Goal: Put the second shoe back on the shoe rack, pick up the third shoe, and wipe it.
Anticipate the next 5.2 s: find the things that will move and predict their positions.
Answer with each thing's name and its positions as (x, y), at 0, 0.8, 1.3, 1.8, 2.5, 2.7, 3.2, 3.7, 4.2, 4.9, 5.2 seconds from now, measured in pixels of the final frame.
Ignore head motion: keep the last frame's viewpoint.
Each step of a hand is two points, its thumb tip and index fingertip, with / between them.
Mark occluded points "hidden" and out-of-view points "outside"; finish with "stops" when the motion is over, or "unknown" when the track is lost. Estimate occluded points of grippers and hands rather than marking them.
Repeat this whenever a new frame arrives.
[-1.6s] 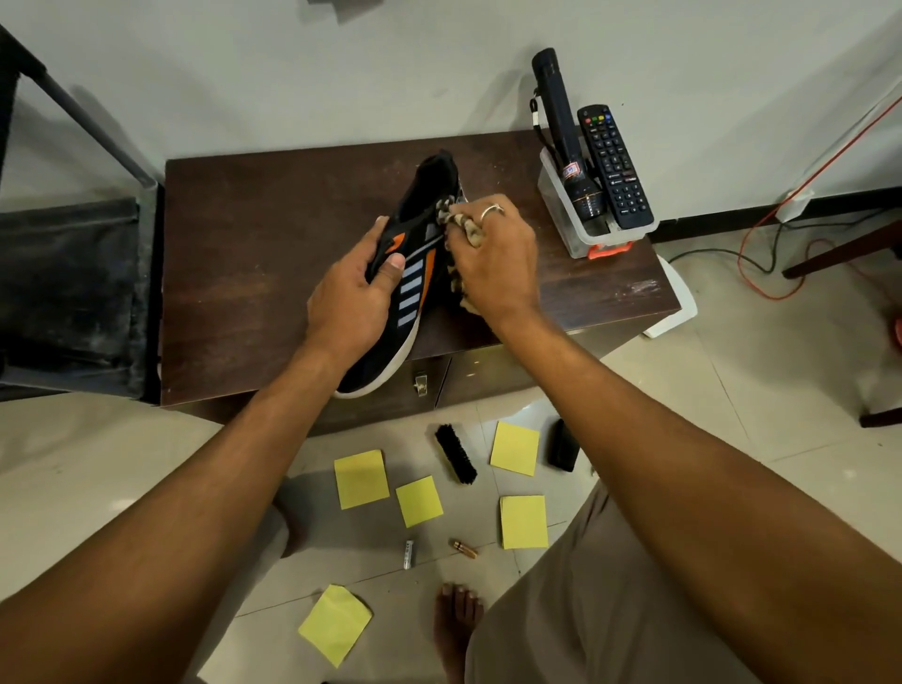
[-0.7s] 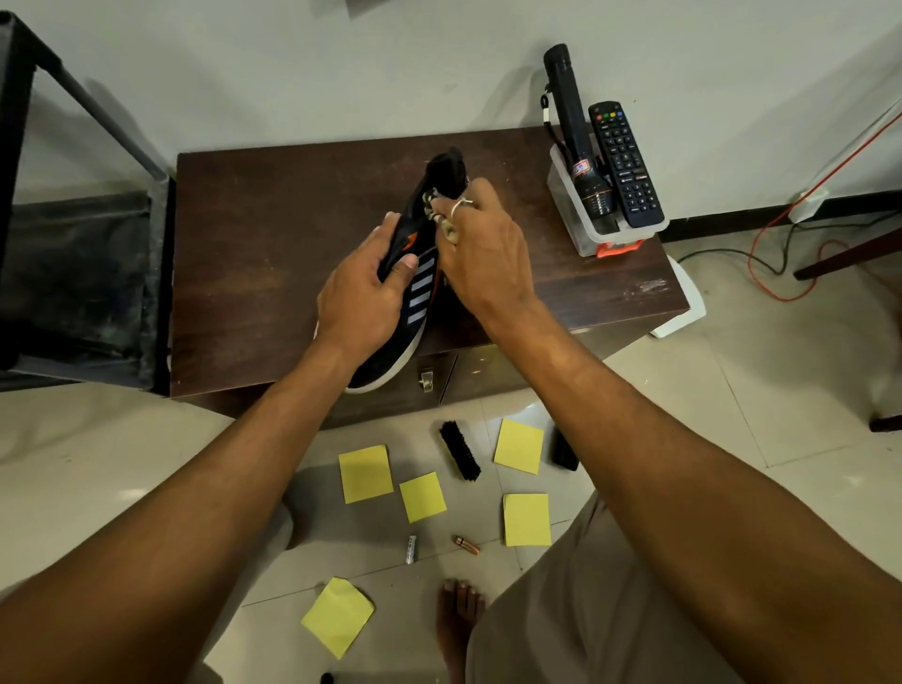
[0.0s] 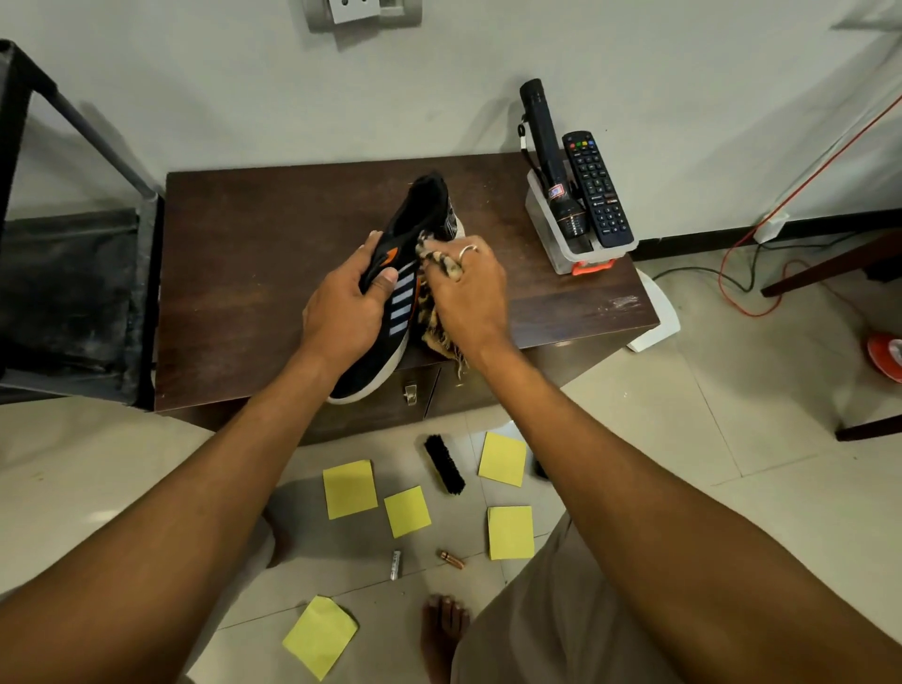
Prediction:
black sneaker with orange and grey stripes: (395, 292) (366, 283) (362, 284) (364, 283) (343, 268) (336, 273) stops
beige and black checkered cloth: (437, 296) (471, 289) (476, 293) (467, 303) (479, 291) (459, 303) (466, 290) (451, 301) (443, 297) (465, 304) (466, 295)
left hand: (390, 266)/(372, 225) (411, 276)/(402, 218) (413, 272)/(400, 223) (406, 270)/(400, 223) (391, 270)/(406, 225) (442, 255)/(437, 207) (428, 246)/(444, 214) (415, 246)/(434, 215) (400, 257)/(434, 223) (412, 240)/(437, 221) (441, 249)/(433, 226)
right hand: (431, 256)/(430, 253) (479, 252)/(480, 230) (479, 257)/(477, 243) (463, 277)/(467, 283) (491, 268)/(488, 245) (461, 274)/(461, 261) (466, 276)/(465, 260) (444, 295)/(450, 295) (435, 296)/(435, 296) (470, 293)/(456, 291) (475, 270)/(465, 245)

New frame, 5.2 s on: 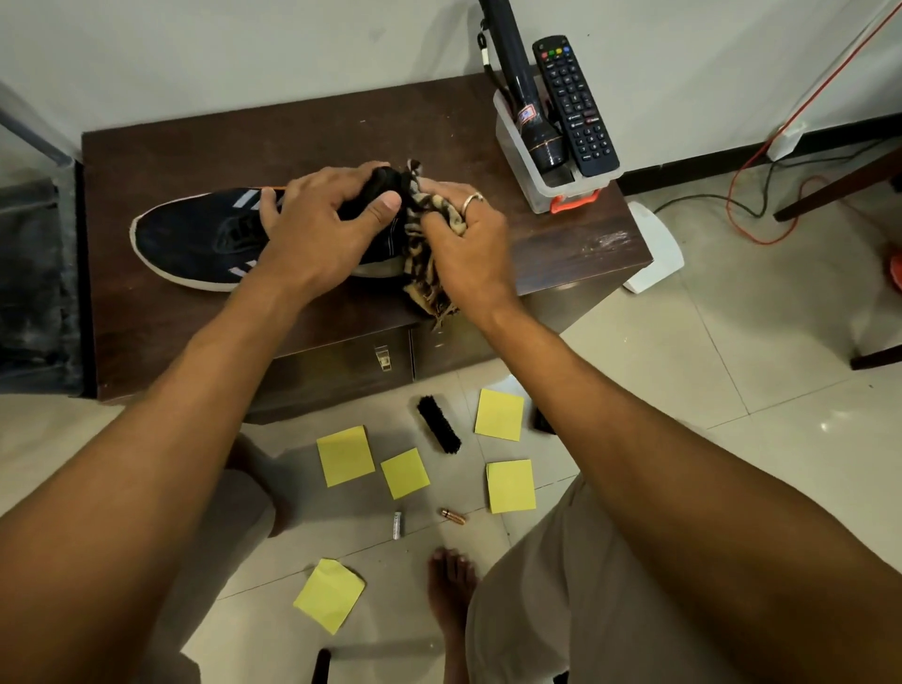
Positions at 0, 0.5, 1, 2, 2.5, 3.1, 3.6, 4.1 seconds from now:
black sneaker with orange and grey stripes: (268, 234) (276, 228) (271, 229) (269, 225) (263, 226) (270, 227) (298, 217) (293, 218)
beige and black checkered cloth: (426, 245) (438, 255) (437, 264) (412, 273) (362, 280) (410, 272) (434, 274) (402, 299)
left hand: (389, 194)/(382, 167) (389, 179)/(391, 162) (399, 174)/(392, 170) (359, 206)/(386, 192) (350, 199)/(377, 188) (357, 186)/(374, 189) (351, 226)/(367, 212) (339, 243)/(363, 205)
right hand: (433, 216)/(419, 187) (442, 212)/(426, 192) (426, 222)/(422, 229) (401, 266)/(401, 249) (362, 275)/(365, 267) (397, 264)/(399, 266) (444, 233)/(430, 213) (390, 274)/(383, 258)

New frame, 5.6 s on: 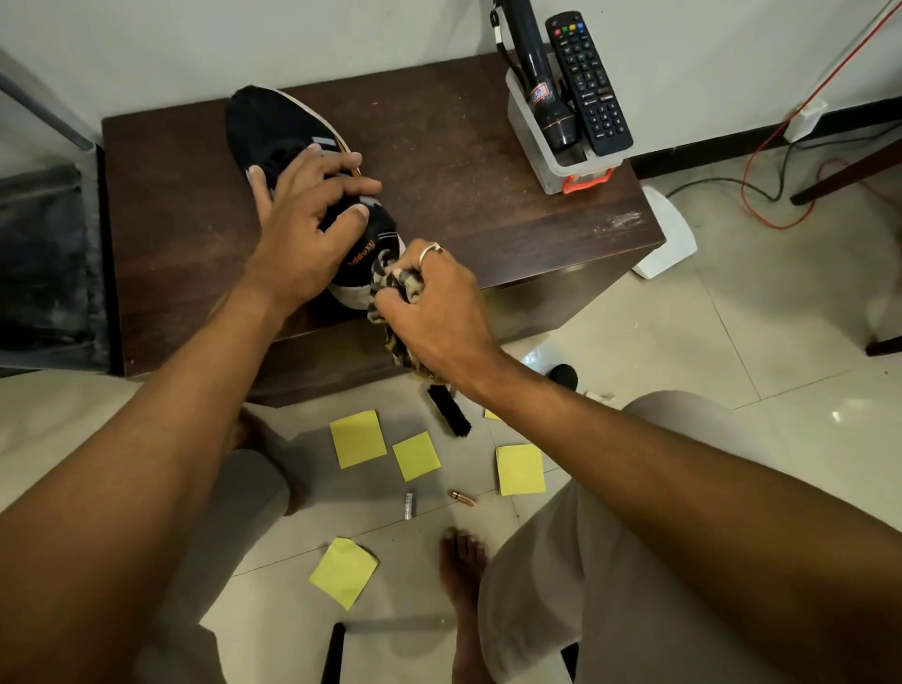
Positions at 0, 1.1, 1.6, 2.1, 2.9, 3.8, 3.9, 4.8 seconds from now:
black sneaker with orange and grey stripes: (314, 197) (317, 195) (348, 196) (345, 198) (353, 202) (344, 203) (343, 201) hidden
beige and black checkered cloth: (396, 299) (419, 264) (380, 296) (377, 274) (390, 248) (431, 319) (438, 322) (102, 501)
left hand: (359, 209)/(378, 194) (359, 217)/(375, 180) (344, 216)/(317, 156) (318, 209)/(326, 163) (318, 211)/(326, 167) (386, 292)/(310, 250) (378, 285)/(314, 248) unknown
right hand: (388, 287)/(396, 281) (424, 236)/(410, 214) (371, 285)/(355, 262) (375, 261)/(360, 231) (396, 239)/(380, 212) (435, 279)/(419, 259) (430, 278)/(432, 253) unknown

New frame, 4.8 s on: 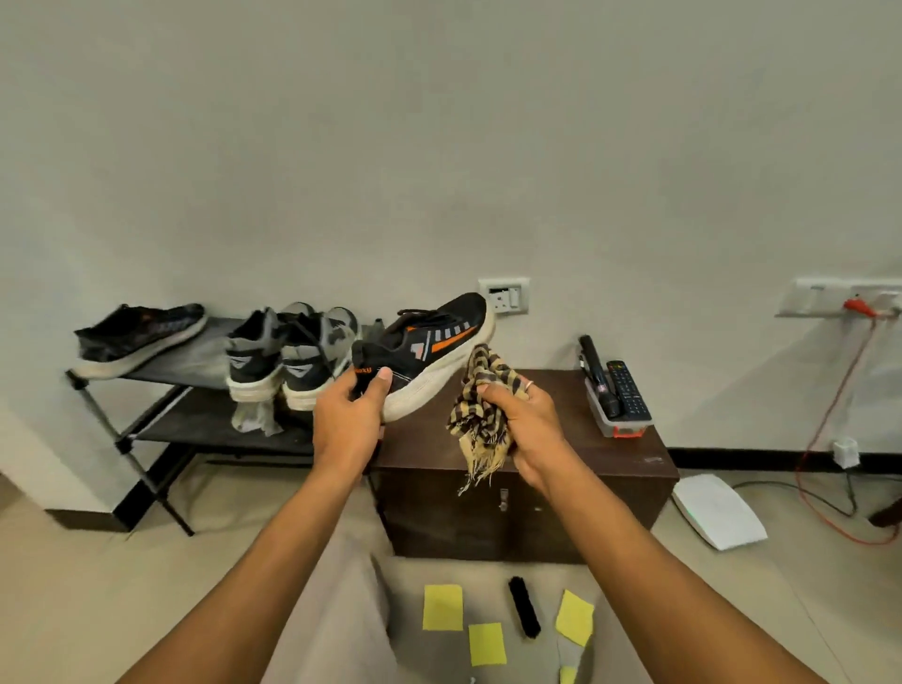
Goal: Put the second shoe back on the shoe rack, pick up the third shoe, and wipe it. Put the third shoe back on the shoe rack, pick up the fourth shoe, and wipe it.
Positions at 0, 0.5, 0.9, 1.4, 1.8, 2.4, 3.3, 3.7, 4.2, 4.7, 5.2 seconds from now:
black sneaker with orange and grey stripes: (426, 353) (179, 313) (135, 330) (193, 346) (191, 352) (191, 352) (191, 352) (191, 352) hidden hidden hidden
black sneaker with orange and grey stripes: (138, 340) (138, 340) (138, 340) (138, 340) (138, 340) (139, 333) (214, 250) (416, 364) (492, 433) (501, 417) (506, 415)
beige and black checkered cloth: (482, 412) (316, 383) (246, 371) (261, 380) (251, 392) (258, 402) (324, 348) (485, 393) (522, 440) (510, 424) (497, 432)
left hand: (383, 367)/(391, 374) (129, 344)/(141, 341) (102, 351)/(95, 342) (177, 359)/(147, 354) (124, 338)/(120, 341) (136, 348)/(69, 339) (191, 230)/(159, 248) (391, 345)/(359, 346) (471, 431)/(455, 428) (494, 449)/(468, 424) (496, 448)/(467, 421)
right hand: (477, 393)/(480, 381) (311, 338)/(305, 351) (232, 337)/(233, 341) (243, 368)/(247, 357) (235, 380)/(240, 367) (244, 392)/(248, 381) (309, 330)/(321, 314) (480, 379)/(481, 355) (532, 450)/(516, 423) (497, 428)/(507, 410) (503, 441)/(491, 427)

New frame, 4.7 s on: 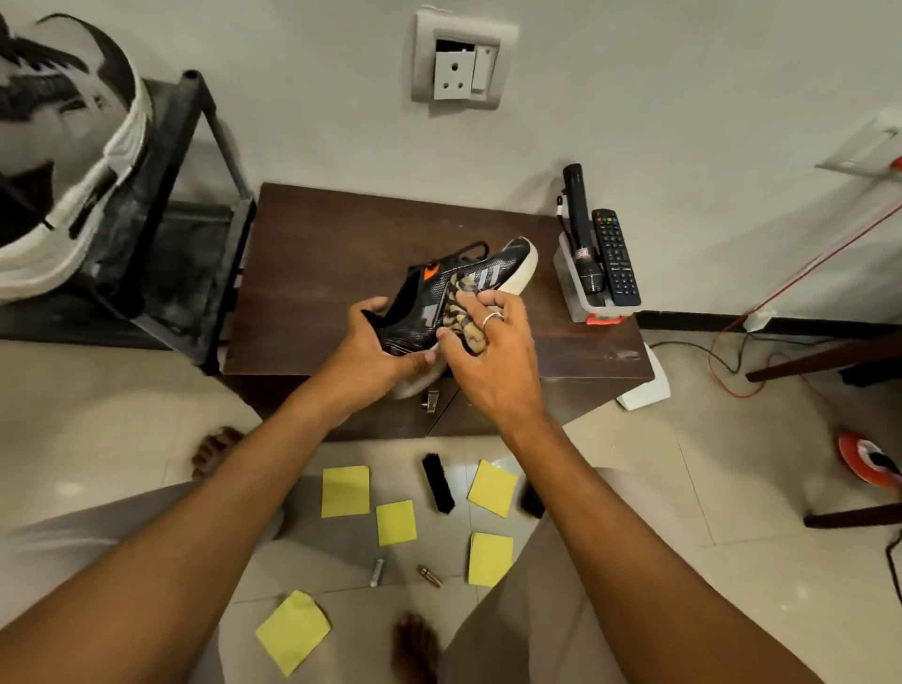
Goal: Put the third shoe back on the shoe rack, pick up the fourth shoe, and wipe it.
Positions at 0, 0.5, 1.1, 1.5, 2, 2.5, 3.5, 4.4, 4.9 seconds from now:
beige and black checkered cloth: (464, 322) (441, 332) (435, 349) (510, 285) (500, 291) (428, 323) (465, 291) (434, 316) (422, 339)
left hand: (434, 361)/(390, 310) (438, 358)/(389, 305) (440, 368)/(389, 308) (440, 361)/(397, 303) (434, 366)/(392, 304) (429, 352)/(365, 272) (442, 370)/(401, 294) (440, 360)/(356, 299) (437, 361)/(410, 328)
right hand: (443, 331)/(459, 295) (450, 348)/(432, 324) (439, 368)/(418, 348) (510, 292)/(501, 273) (503, 300)/(492, 282) (431, 337)/(414, 310) (468, 301)/(459, 280) (447, 326)/(424, 306) (435, 349)/(407, 328)

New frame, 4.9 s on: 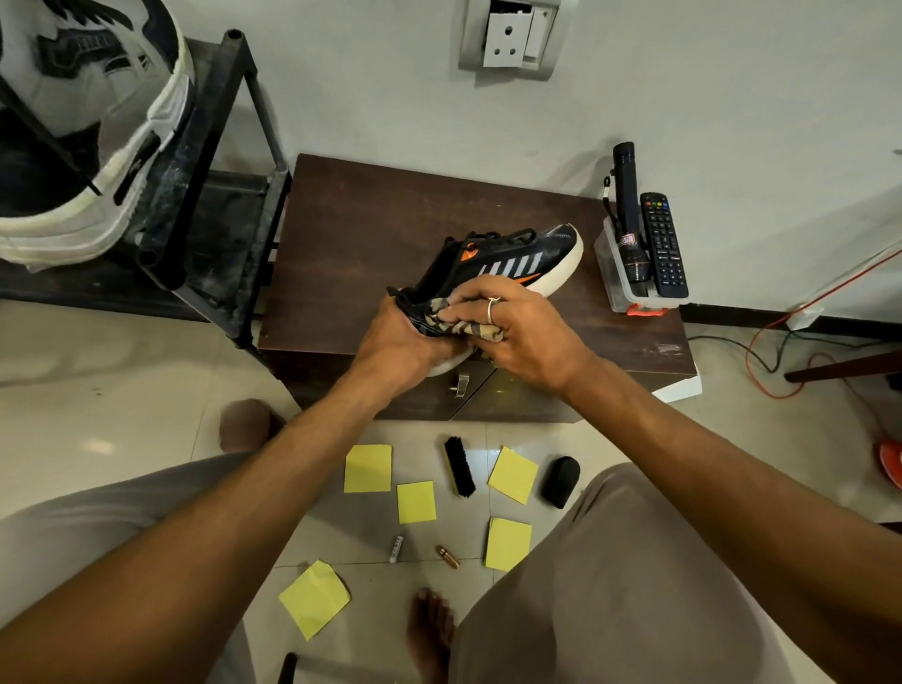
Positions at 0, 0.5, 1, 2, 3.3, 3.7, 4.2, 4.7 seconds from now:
beige and black checkered cloth: (459, 323) (453, 332) (486, 310) (543, 276) (499, 272) (539, 253) (480, 293) (520, 276)
left hand: (474, 346)/(446, 311) (471, 345)/(440, 308) (481, 349)/(438, 305) (483, 350)/(428, 296) (483, 342)/(444, 260) (482, 341)/(440, 257) (484, 337)/(454, 265) (485, 346)/(460, 267)
right hand: (473, 333)/(446, 310) (463, 350)/(439, 330) (494, 324)/(472, 302) (544, 281)/(536, 264) (499, 280)/(485, 258) (534, 259)/(536, 244) (478, 307)/(471, 284) (517, 283)/(512, 270)

